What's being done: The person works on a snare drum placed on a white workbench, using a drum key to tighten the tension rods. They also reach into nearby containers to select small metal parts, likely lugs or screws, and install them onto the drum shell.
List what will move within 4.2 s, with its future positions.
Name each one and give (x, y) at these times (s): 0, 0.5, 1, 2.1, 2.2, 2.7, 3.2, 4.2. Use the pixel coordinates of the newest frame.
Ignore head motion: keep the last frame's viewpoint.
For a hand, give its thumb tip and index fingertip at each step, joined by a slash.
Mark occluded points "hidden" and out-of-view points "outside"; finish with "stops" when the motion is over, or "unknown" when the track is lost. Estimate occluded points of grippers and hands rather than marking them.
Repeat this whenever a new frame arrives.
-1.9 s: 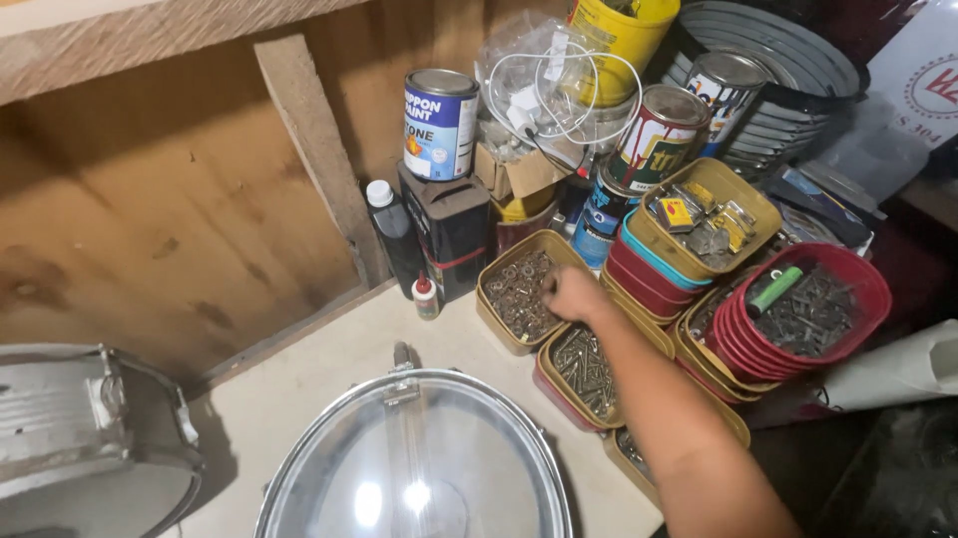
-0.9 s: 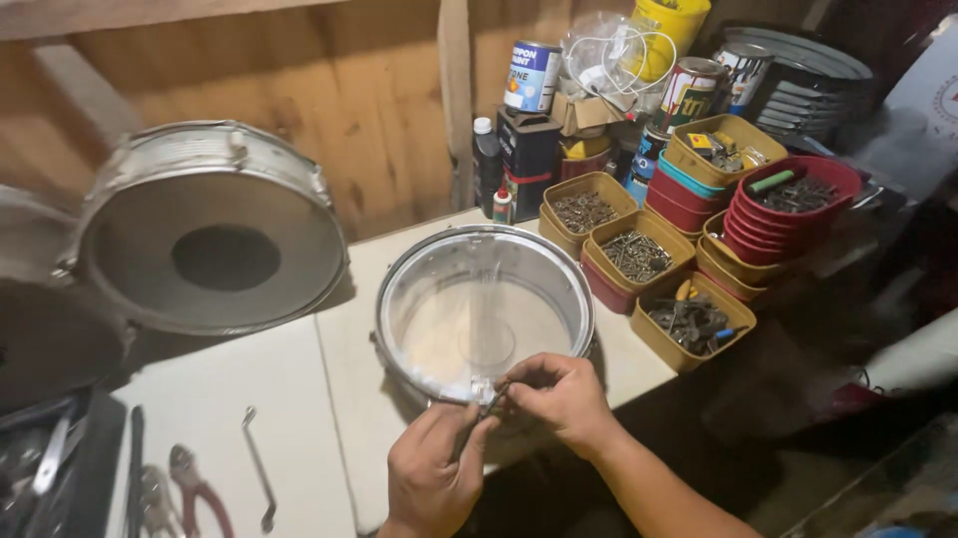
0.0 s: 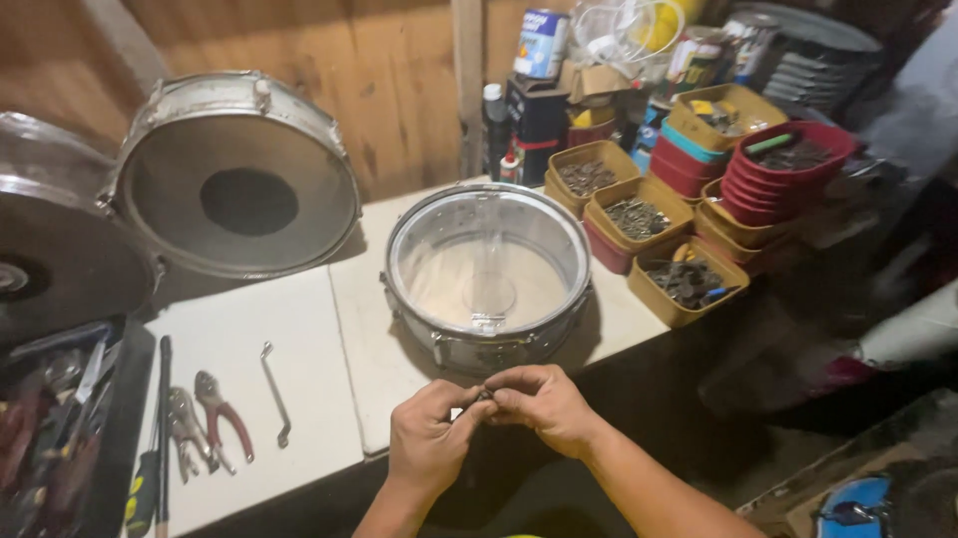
metal tension rod: (470, 402) (457, 418) (453, 389) (444, 337) stops
left hand: (488, 402)/(481, 396) (478, 418)/(468, 403) (459, 390)/(453, 377) (441, 331)/(436, 338) (442, 332)/(434, 338) (441, 328)/(427, 340) (449, 331)/(434, 333) (451, 326)/(423, 337)
right hand: (497, 395)/(490, 386) (482, 409)/(474, 388) (476, 402)/(451, 391) (561, 400)/(544, 400) (562, 401)/(544, 400) (575, 395)/(557, 393) (566, 390)/(578, 368) (546, 411)/(569, 378)

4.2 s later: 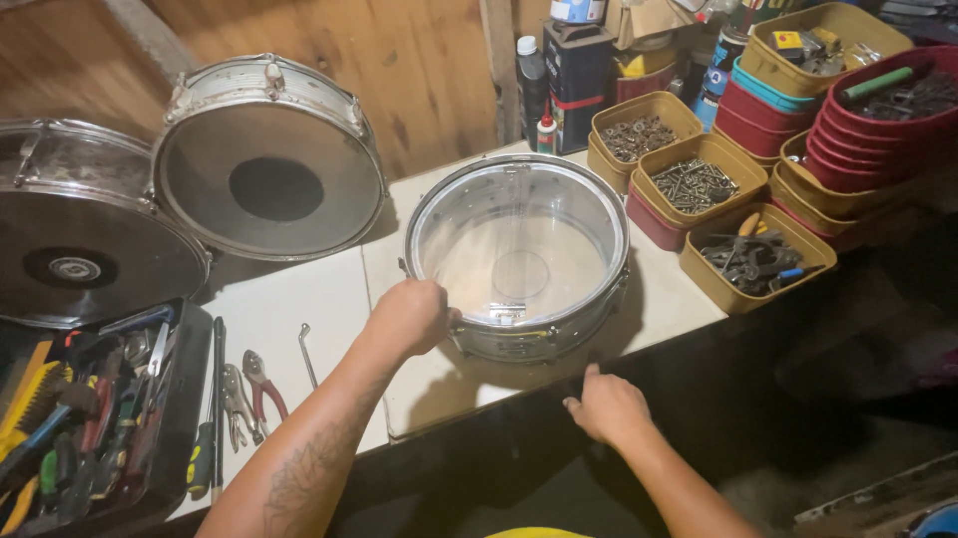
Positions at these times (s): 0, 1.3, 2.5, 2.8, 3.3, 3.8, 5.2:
left hand: (459, 313)/(429, 324) (384, 373)/(380, 373) (340, 392)/(353, 394) (348, 391)/(359, 393) (342, 393)/(354, 395) (342, 392)/(352, 393) (347, 385)/(357, 386)
right hand: (568, 400)/(597, 365) (441, 327)/(446, 314) (423, 324)/(462, 320) (427, 321)/(465, 320) (436, 323)/(458, 316) (434, 316)/(431, 311) (438, 332)/(447, 323)

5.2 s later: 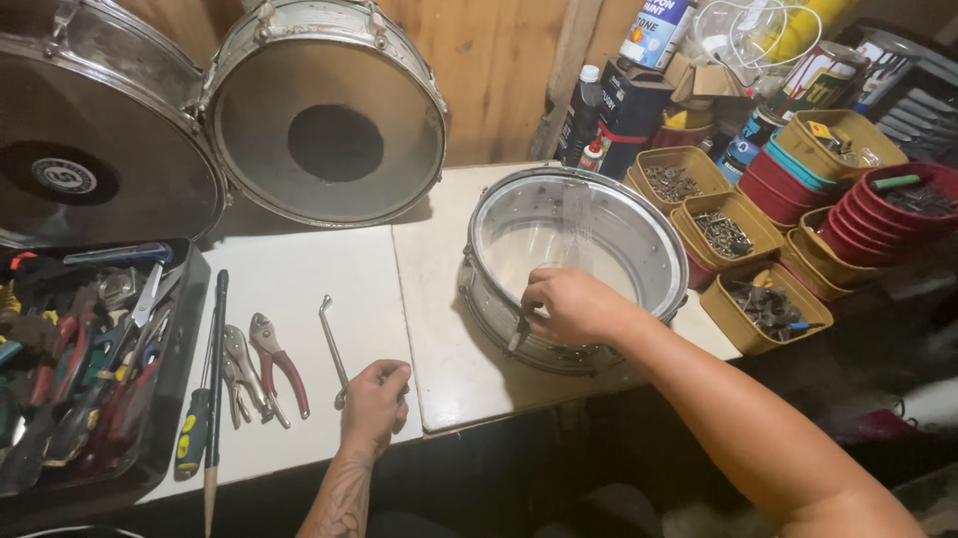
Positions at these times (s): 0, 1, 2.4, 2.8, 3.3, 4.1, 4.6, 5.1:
chrome snare drum with clear head: (576, 262) (576, 262) (576, 262) (576, 262) (576, 262) (549, 290) (529, 293) (531, 297)
left hand: (407, 368)/(411, 371) (406, 366)/(411, 371) (406, 369)/(410, 372) (412, 372)/(415, 372) (418, 381)/(416, 377) (406, 375)/(405, 372) (419, 372)/(429, 383) (460, 343)/(451, 370)
right hand: (524, 326)/(531, 318) (525, 321)/(532, 320) (633, 284)/(645, 284) (578, 388)/(588, 393) (557, 369)/(574, 392) (483, 466)/(462, 424) (668, 278)/(669, 277) (635, 258)/(636, 282)

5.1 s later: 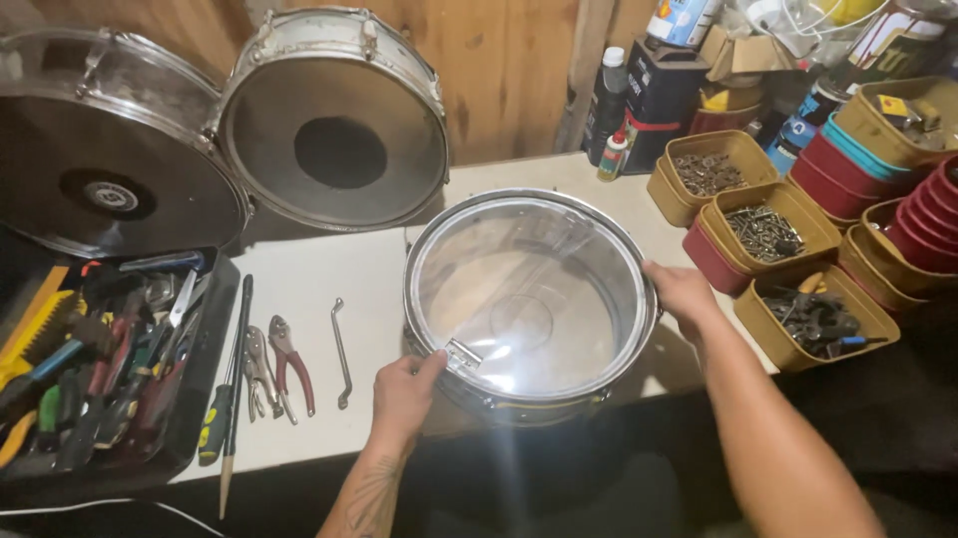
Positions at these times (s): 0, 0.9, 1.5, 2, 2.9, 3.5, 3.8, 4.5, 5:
chrome snare drum with clear head: (530, 302) (542, 320) (543, 317) (542, 317) (545, 318) (542, 316) (548, 317) (559, 309) (560, 307)
small metal drum key: hidden hidden (413, 359) (435, 358) (444, 357) (428, 355) (428, 354) (427, 351) (472, 389)
left hand: (442, 352)/(438, 376) (438, 331)/(423, 352) (411, 365)/(420, 348) (438, 362)/(422, 359) (443, 347)/(386, 393) (427, 351)/(414, 388) (424, 346)/(418, 367) (429, 364)/(433, 352) (422, 349)/(429, 310)
right hand: (645, 262)/(646, 287) (662, 327)/(658, 337) (665, 331)/(658, 342) (663, 329)/(658, 343) (664, 329)/(656, 341) (660, 326)/(660, 336) (665, 329)/(662, 344) (670, 325)/(664, 338) (670, 324)/(665, 336)

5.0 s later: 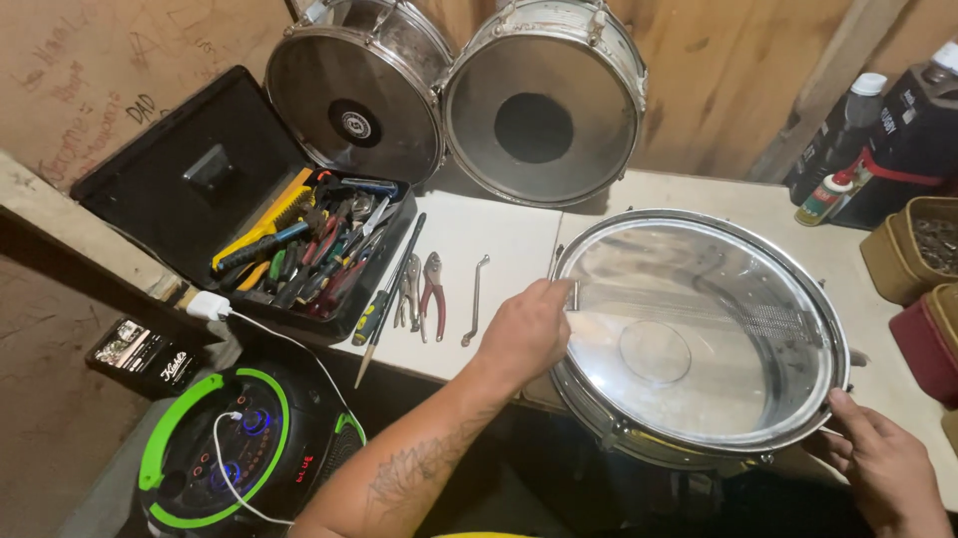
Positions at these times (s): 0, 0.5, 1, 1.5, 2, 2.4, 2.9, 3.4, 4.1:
chrome snare drum with clear head: (698, 335) (696, 334) (696, 333) (696, 332) (679, 336) (678, 332) (679, 333) (675, 332) (670, 330)
small metal drum key: (591, 365) (630, 423) (635, 429) (638, 427) (632, 424) (626, 421) (620, 417) (635, 415) (672, 416)
left hand: (556, 314)/(573, 282) (618, 424)/(628, 413) (615, 449)/(635, 436) (609, 452)/(631, 434) (586, 438)/(622, 435) (595, 421)/(612, 433) (627, 427)/(591, 428) (606, 443)/(618, 438) (666, 428)/(648, 422)
right hand: (835, 393)/(821, 406) (838, 394)/(823, 403) (836, 393)/(818, 402) (837, 393)/(819, 403) (823, 397)/(816, 411) (825, 396)/(812, 413) (740, 483)/(752, 473) (736, 465)/(754, 467) (735, 467)/(748, 463)

